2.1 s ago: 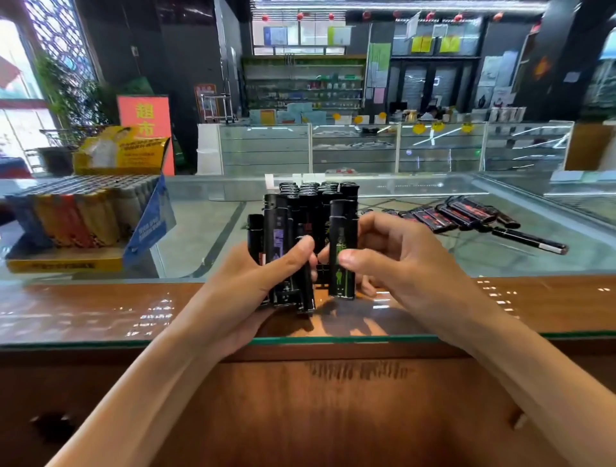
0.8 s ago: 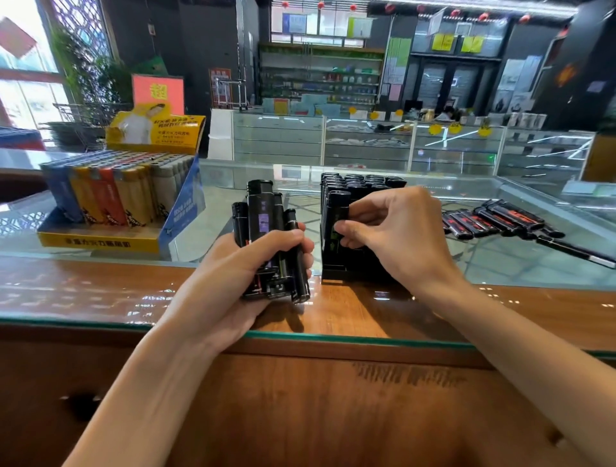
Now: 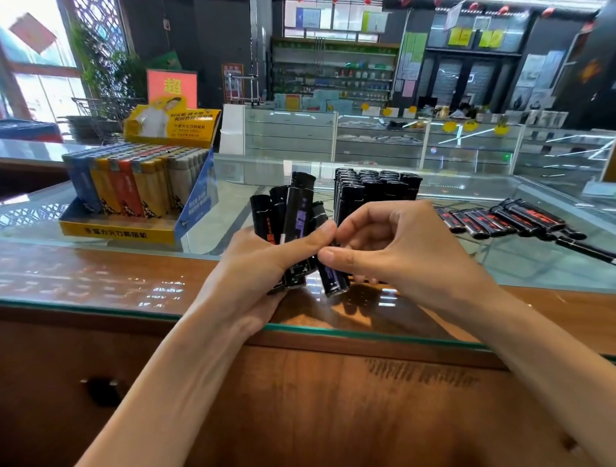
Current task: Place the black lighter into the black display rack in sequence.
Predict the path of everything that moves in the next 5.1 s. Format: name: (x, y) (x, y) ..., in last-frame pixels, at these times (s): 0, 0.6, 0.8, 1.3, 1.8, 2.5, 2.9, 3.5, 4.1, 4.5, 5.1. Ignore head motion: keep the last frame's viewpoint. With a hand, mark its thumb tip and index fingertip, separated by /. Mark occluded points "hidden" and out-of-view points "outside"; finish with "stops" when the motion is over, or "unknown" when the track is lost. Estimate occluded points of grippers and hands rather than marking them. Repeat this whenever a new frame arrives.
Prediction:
black lighter with purple lettering: (327, 252) (393, 237) (398, 239) (475, 196) (418, 202) (409, 207) (411, 208) (422, 186) hidden hidden hidden
black lighter with green lettering: hidden hidden (296, 206) (318, 226) (318, 228) (322, 231) (331, 236) (346, 248) (422, 218) (401, 208) (363, 213)
black lighter with purple lettering: (297, 221) (281, 214) (283, 218) (303, 224) (302, 226) (305, 228) (313, 232) (326, 237) (313, 233) (308, 230) (296, 227)
black lighter with red lettering: hidden hidden hidden (291, 257) (290, 257) (293, 260) (296, 262) (306, 266) (299, 265) (295, 260) (287, 258)
black lighter with orange-red lettering: (266, 238) (260, 230) (260, 232) (268, 241) (268, 241) (269, 243) (276, 244) (288, 246) (279, 244) (275, 242) (264, 241)
left hand: (336, 228)/(334, 227) (306, 188)/(307, 214) (296, 197)/(307, 216) (308, 208)/(320, 214) (306, 212)/(322, 222) (312, 214)/(330, 227) (321, 222)/(337, 232) (334, 231)/(360, 231) (326, 228)/(340, 233) (322, 222)/(337, 227) (314, 215)/(324, 221)
right hand: (316, 258)/(332, 246) (385, 245)/(384, 249) (393, 241)/(390, 252) (466, 199)/(471, 187) (408, 204)/(420, 203) (401, 216)/(414, 207) (412, 207)/(424, 199) (341, 229)/(343, 227) (432, 191)/(418, 196) (412, 189)/(408, 178) (365, 196)/(367, 182)

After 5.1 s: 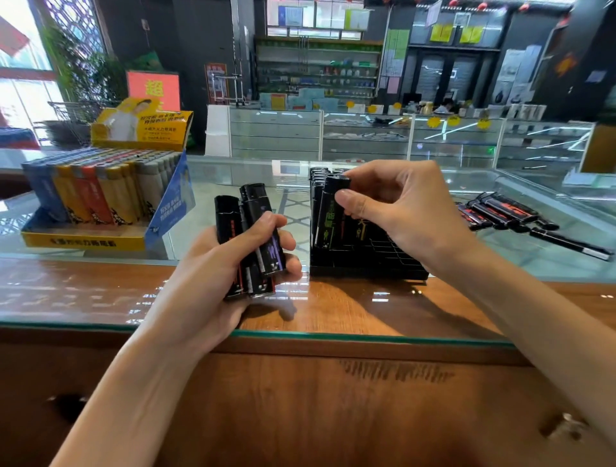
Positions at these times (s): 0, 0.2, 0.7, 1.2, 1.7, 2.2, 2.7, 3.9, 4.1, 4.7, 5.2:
black lighter with green lettering: (332, 214) (325, 225) stops
black lighter with purple lettering: (263, 230) (263, 230) (267, 231) (290, 238) (308, 245) (429, 205) (384, 208) hidden hidden hidden hidden
black lighter with red lettering: (254, 263) (254, 263) (257, 262) (267, 259) (283, 266) (275, 260) (281, 257) (299, 260) (315, 228) (387, 189) (394, 193)
black lighter with orange-red lettering: (230, 246) (230, 246) (231, 247) (243, 249) (255, 252) (246, 247) (249, 249) (252, 255) (247, 253) (237, 251) (264, 247)
left hand: (280, 217)/(292, 223) (279, 217)/(291, 223) (280, 219)/(297, 228) (297, 236)/(318, 240) (313, 250)/(328, 236) (284, 223)/(308, 228) (287, 233)/(308, 223) (302, 245)/(325, 245) (286, 223)/(319, 243) (246, 208)/(261, 232) (273, 205)/(302, 211)
right hand: (334, 196)/(335, 182) (325, 207)/(327, 190) (324, 212)/(336, 208) (338, 207)/(337, 205) (312, 218)/(311, 230) (435, 183)/(430, 181) (386, 197)/(389, 185) (303, 229)/(301, 217) (333, 205)/(325, 195) (399, 162)/(397, 159) (400, 166)/(399, 162)

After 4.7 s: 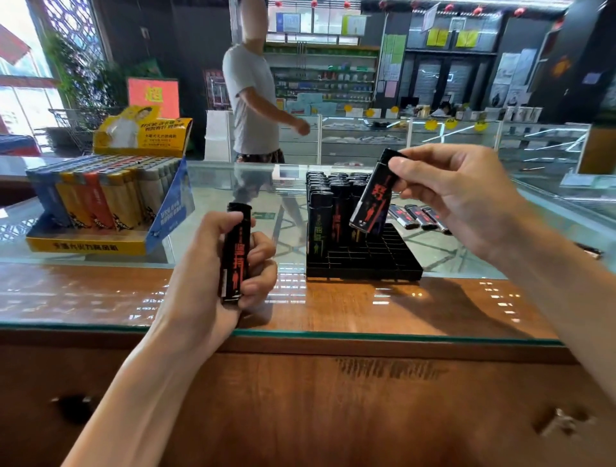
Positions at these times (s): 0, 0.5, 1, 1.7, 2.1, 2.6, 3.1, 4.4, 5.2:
black lighter with red lettering: (377, 192) (384, 195) (418, 199) (396, 207) (394, 210) (394, 210) (394, 210) hidden hidden
black lighter with orange-red lettering: (235, 253) (261, 249) (267, 245) (275, 245) (290, 250) (307, 247) (358, 208) (342, 222) (343, 219)
left hand: (244, 212)/(258, 235) (270, 208)/(298, 214) (280, 227)/(302, 217) (285, 235)/(304, 231) (292, 242)/(310, 237) (297, 259)/(314, 233) (327, 265)/(342, 257) (372, 333)/(380, 311) (443, 212)/(419, 208)
right hand: (391, 166)/(389, 163) (393, 170)/(391, 166) (424, 174)/(423, 161) (396, 189)/(396, 178) (405, 171)/(410, 159) (310, 210)/(310, 216) (367, 183)/(367, 174) (342, 202)/(349, 181) (607, 294)/(554, 268)

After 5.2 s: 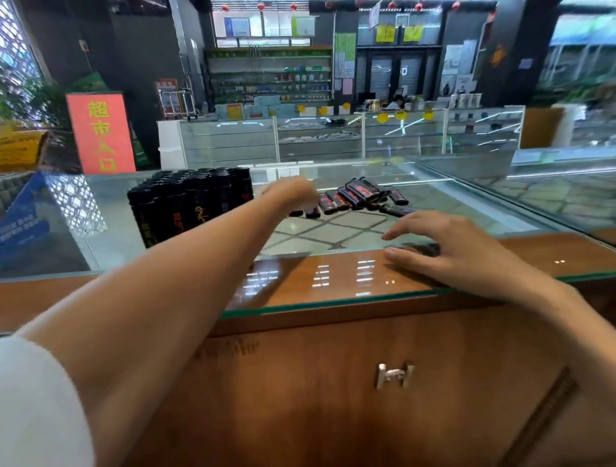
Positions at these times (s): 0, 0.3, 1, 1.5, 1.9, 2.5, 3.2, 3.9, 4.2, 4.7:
black lighter with red lettering: hidden hidden hidden (320, 201) (301, 217) (200, 229) (194, 201) (239, 192) (237, 197) (234, 194)
black lighter with red lettering: hidden hidden hidden hidden (288, 209) (146, 245) (100, 245) (111, 241) (110, 244) (119, 242)
black lighter with red lettering: hidden hidden hidden hidden (280, 191) (126, 239) (66, 237) (77, 237) (78, 239) (78, 246)
black lighter with red lettering: hidden hidden hidden hidden (264, 197) (109, 248) (47, 253) (53, 254) stops
left hand: (313, 199)/(299, 197) (342, 199)/(301, 202) (330, 208)/(315, 216) (324, 206)/(318, 205) (313, 219)/(324, 214) (168, 234)/(193, 236) (96, 225)/(136, 230) (92, 222)/(134, 222) (99, 227)/(137, 229) (111, 244)/(142, 237)
right hand: (386, 254)/(377, 238) (385, 252)/(378, 236) (388, 259)/(372, 243) (385, 260)/(371, 243) (359, 222)/(354, 209) (219, 205)/(211, 199) (215, 178)/(214, 170) (245, 174)/(245, 162) (240, 182)/(245, 169) (219, 161)/(228, 169)

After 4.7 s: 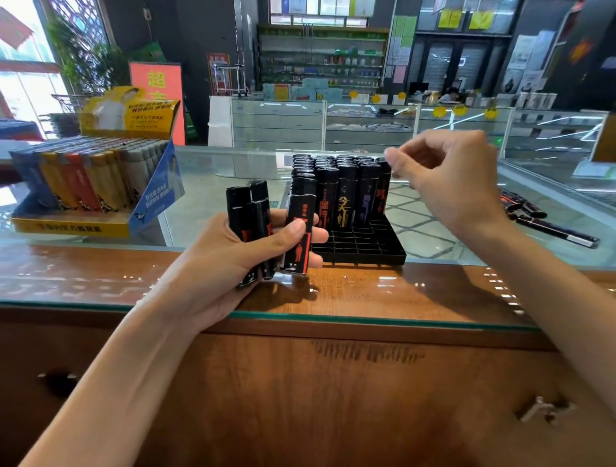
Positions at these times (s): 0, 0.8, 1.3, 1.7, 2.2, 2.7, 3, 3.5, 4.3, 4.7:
black lighter with red lettering: (299, 229) (342, 196) (395, 187) (383, 195) hidden hidden hidden (385, 193) hidden hidden
black lighter with red lettering: (263, 229) (252, 221) (271, 218) (274, 219) (292, 222) (297, 227) (306, 221) (418, 185) (385, 201) (382, 199)
left hand: (303, 232)/(316, 226) (272, 195)/(300, 238) (276, 195)/(280, 211) (283, 211)/(290, 221) (296, 228)/(305, 221) (301, 236)/(310, 222) (300, 226)/(317, 225) (277, 190)/(290, 216) (268, 178)/(286, 220) (232, 163)/(291, 220)
right hand: (384, 151)/(388, 160) (358, 172)/(354, 177) (401, 172)/(403, 160) (383, 182)/(386, 174) (351, 169)/(348, 177) (310, 199)/(307, 196) (313, 188)/(316, 196) (432, 164)/(431, 156) (385, 178)/(390, 163) (383, 182)/(396, 166)

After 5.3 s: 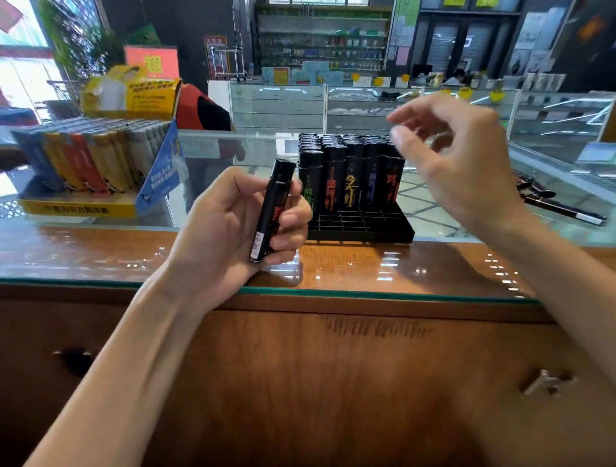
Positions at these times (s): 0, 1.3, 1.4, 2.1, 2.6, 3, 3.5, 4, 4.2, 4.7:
black lighter with red lettering: (272, 211) (415, 165) (408, 170) (373, 191) (390, 177) (396, 181) stops
left hand: (274, 190)/(300, 202) (418, 289)/(424, 253) (419, 300)/(428, 259) (409, 295)/(422, 264) (409, 295)/(422, 263) (408, 296)/(422, 262) (407, 295)/(421, 261) (413, 277)/(424, 249) (309, 140)/(279, 113) (333, 167)/(330, 159)
right hand: (391, 131)/(386, 119) (425, 146)/(423, 122) (417, 150)/(417, 127) (394, 194)/(383, 184) (384, 182)/(401, 173) (387, 186)/(400, 181) (389, 187)/(402, 186) (388, 186)/(404, 177) (391, 179)/(406, 156) (390, 182)/(400, 166)

